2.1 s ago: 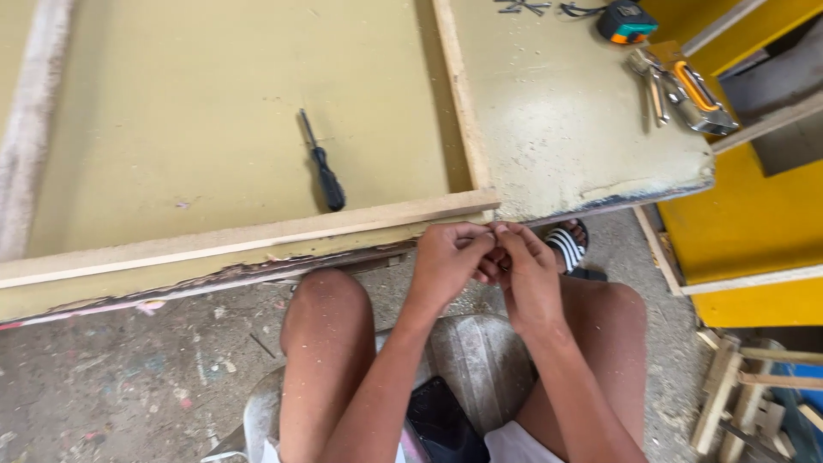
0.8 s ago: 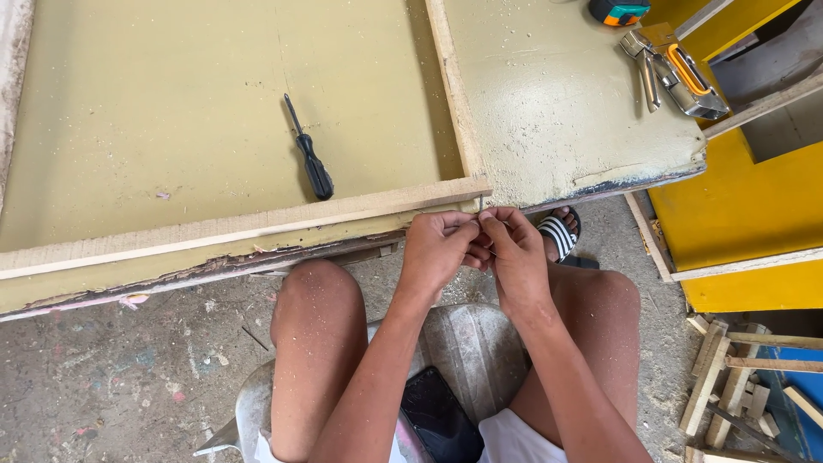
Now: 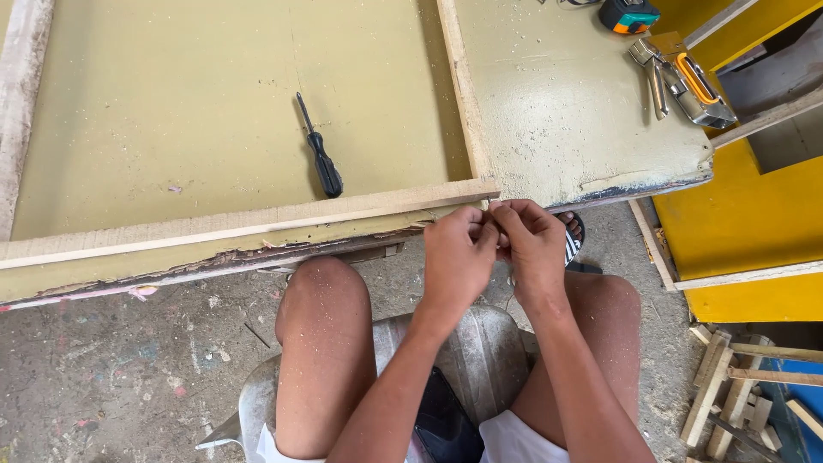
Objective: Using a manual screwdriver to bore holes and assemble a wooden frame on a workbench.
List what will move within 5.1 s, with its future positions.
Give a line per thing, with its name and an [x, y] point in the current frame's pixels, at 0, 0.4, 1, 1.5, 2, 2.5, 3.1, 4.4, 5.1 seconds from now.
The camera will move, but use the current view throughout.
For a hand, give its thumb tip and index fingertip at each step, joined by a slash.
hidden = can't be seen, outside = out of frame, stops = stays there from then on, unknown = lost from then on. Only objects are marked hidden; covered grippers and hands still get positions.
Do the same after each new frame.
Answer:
black-handled screwdriver: [319, 148] [319, 148] [319, 148] [319, 148] [319, 148] [319, 148] [319, 148] [310, 145] [515, 287]
left hand: [495, 225]/[501, 225] [494, 230]/[491, 227] [496, 228]/[510, 234] [488, 233]/[487, 230] [493, 227]/[497, 220] [490, 226]/[488, 211] [491, 227]/[485, 209] [498, 217]/[488, 212] [492, 214]/[494, 212]
right hand: [491, 208]/[491, 212] [494, 208]/[490, 211] [493, 205]/[485, 211] [491, 209]/[487, 214] [497, 207]/[488, 213] [490, 209]/[485, 208] [489, 205]/[488, 211] [313, 177]/[325, 173] [514, 314]/[514, 309]

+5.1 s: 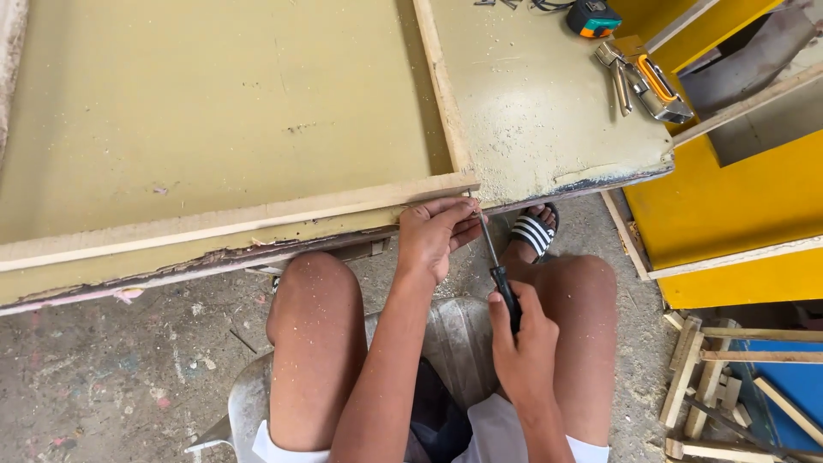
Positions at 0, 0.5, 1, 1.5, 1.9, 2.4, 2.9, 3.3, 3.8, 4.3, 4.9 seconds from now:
black-handled screwdriver: [498, 273] [488, 273] [491, 274] [491, 276] [488, 272] [490, 264] [500, 260] [485, 265] [499, 279] [505, 296] [495, 289]
left hand: [473, 203]/[475, 201] [475, 200]/[476, 200] [475, 203]/[476, 201] [480, 199]/[477, 199] [479, 201]/[476, 198] [482, 192]/[492, 196] [448, 162]/[447, 142] [463, 196]/[457, 147] [447, 196]/[453, 206] [461, 216]/[467, 218] [472, 217]/[476, 222]
right hand: [497, 296]/[497, 292] [488, 296]/[490, 295] [488, 311]/[506, 303] [487, 313]/[505, 297] [487, 305]/[492, 293] [491, 291]/[494, 293] [525, 283]/[492, 282] [486, 302]/[493, 295] [511, 317]/[511, 310] [523, 332]/[511, 314] [513, 327]/[503, 306]

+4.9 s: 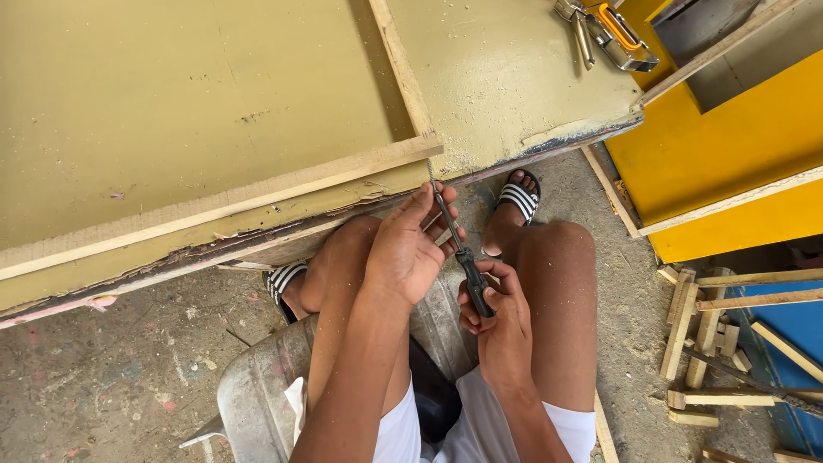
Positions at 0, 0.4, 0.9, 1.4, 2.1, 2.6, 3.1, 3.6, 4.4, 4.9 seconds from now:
wooden frame: [213, 206] [213, 206] [213, 206] [213, 206] [219, 208] [221, 217] stops
small metal screw: [431, 171] [431, 170] [441, 177] [447, 167] [435, 172] [435, 187] [439, 187] [438, 185] [438, 185] hidden
left hand: [433, 187]/[438, 192] [434, 189]/[442, 188] [438, 191]/[449, 199] [433, 195]/[438, 189] [414, 165]/[423, 132] [405, 187]/[425, 150] [407, 185]/[426, 150] [407, 182]/[425, 149] [407, 183]/[425, 149] [409, 180]/[414, 146]
right hand: [486, 293]/[476, 273] [485, 290]/[478, 273] [472, 275]/[472, 265] [473, 253]/[469, 253] [463, 253]/[462, 255] [462, 264]/[460, 265] [465, 262]/[461, 263] [463, 261]/[460, 262] [463, 261]/[461, 262] [459, 254]/[473, 249]

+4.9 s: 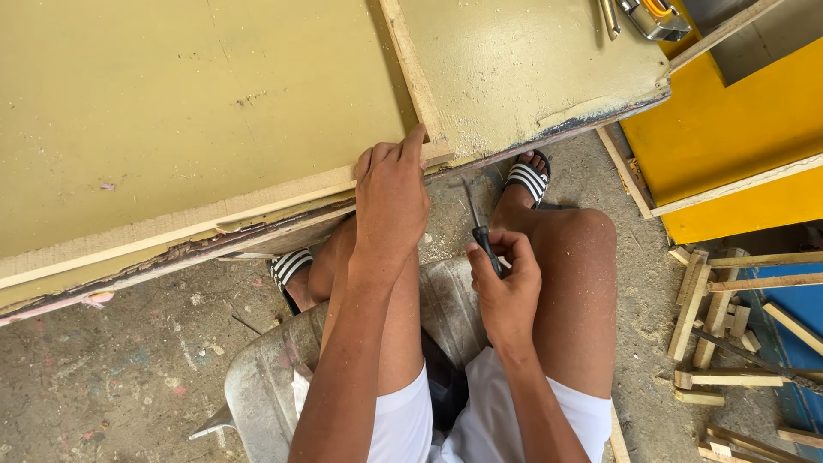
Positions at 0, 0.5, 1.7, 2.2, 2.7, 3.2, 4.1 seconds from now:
black-handled screwdriver: [481, 234] [486, 241] [506, 252] [493, 265] [492, 251] [483, 211] [470, 213]
small metal screw: hidden hidden hidden [452, 199] [442, 185] [428, 98] [427, 99]
left hand: [417, 166]/[422, 128] [417, 167]/[431, 133] outside [442, 190]/[454, 199] [424, 180]/[440, 180] [411, 107]/[418, 99] [411, 100]/[415, 104]
right hand: [471, 245]/[486, 239] [487, 251]/[488, 252] [515, 258]/[510, 255] [500, 280]/[491, 255] [492, 261]/[487, 239] [481, 217]/[477, 195] [471, 216]/[469, 196]

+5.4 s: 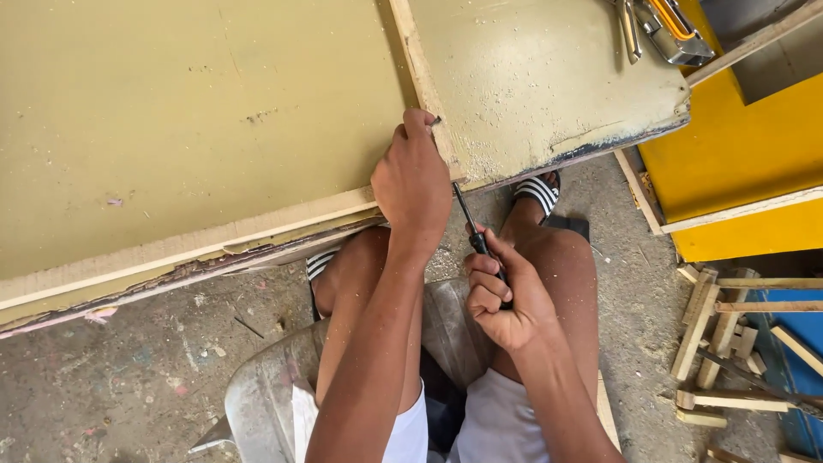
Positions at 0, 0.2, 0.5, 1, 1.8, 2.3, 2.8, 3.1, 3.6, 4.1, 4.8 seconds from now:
black-handled screwdriver: [477, 240] [471, 235] [475, 247] [515, 250] [512, 252] [512, 259] [491, 265] [496, 267] [493, 266] [482, 274] [486, 272]
small metal screw: [436, 121] [437, 123] [434, 125] [463, 150] [482, 184] [477, 198] [454, 192] [463, 194] [461, 192] [461, 200] [463, 193]
left hand: [418, 136]/[424, 131] [419, 136]/[426, 130] [420, 140]/[428, 128] [450, 140]/[455, 146] [475, 168]/[481, 176] [478, 186]/[478, 192] [460, 169]/[482, 152] [451, 172]/[473, 145] [452, 175]/[473, 162] [460, 208]/[464, 205] [467, 207]/[467, 202]
right hand: [489, 239]/[478, 226] [469, 246]/[467, 227] [486, 238]/[474, 226] [520, 262]/[511, 233] [514, 260]/[508, 232] [507, 267]/[505, 242] [494, 277]/[489, 254] [497, 275]/[493, 252] [483, 276]/[493, 261] [488, 264]/[467, 271] [497, 259]/[468, 270]

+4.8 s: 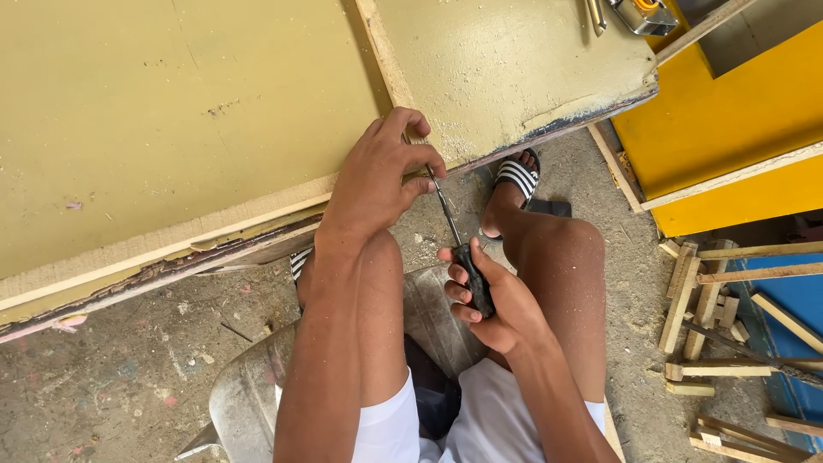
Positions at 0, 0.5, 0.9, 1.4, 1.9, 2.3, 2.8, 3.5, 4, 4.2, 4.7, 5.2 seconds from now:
black-handled screwdriver: [462, 253] [461, 254] [476, 234] [498, 228] outside outside [501, 97] [477, 187] [472, 189] [470, 188] [484, 183] [476, 215]
wooden frame: [201, 226] [198, 230] [198, 235] [198, 229] [186, 222] [188, 224] [171, 243] [193, 236] stops
left hand: [437, 189]/[437, 184] [436, 184]/[438, 181] [428, 189]/[435, 189] [430, 167]/[429, 148] [422, 165]/[428, 141] [417, 166]/[425, 144] [420, 170]/[430, 147] [417, 179]/[437, 156] [423, 182]/[440, 164] [422, 181]/[440, 164] [428, 183]/[443, 171] [436, 177]/[439, 180]
right hand: [471, 239]/[443, 254] [471, 238]/[444, 260] [472, 232]/[457, 235] [487, 231]/[478, 234] outside outside [461, 91]/[450, 105] [441, 196]/[440, 186] [438, 198]/[437, 188] [436, 197]/[436, 188] [451, 181]/[451, 174] [467, 221]/[466, 210]

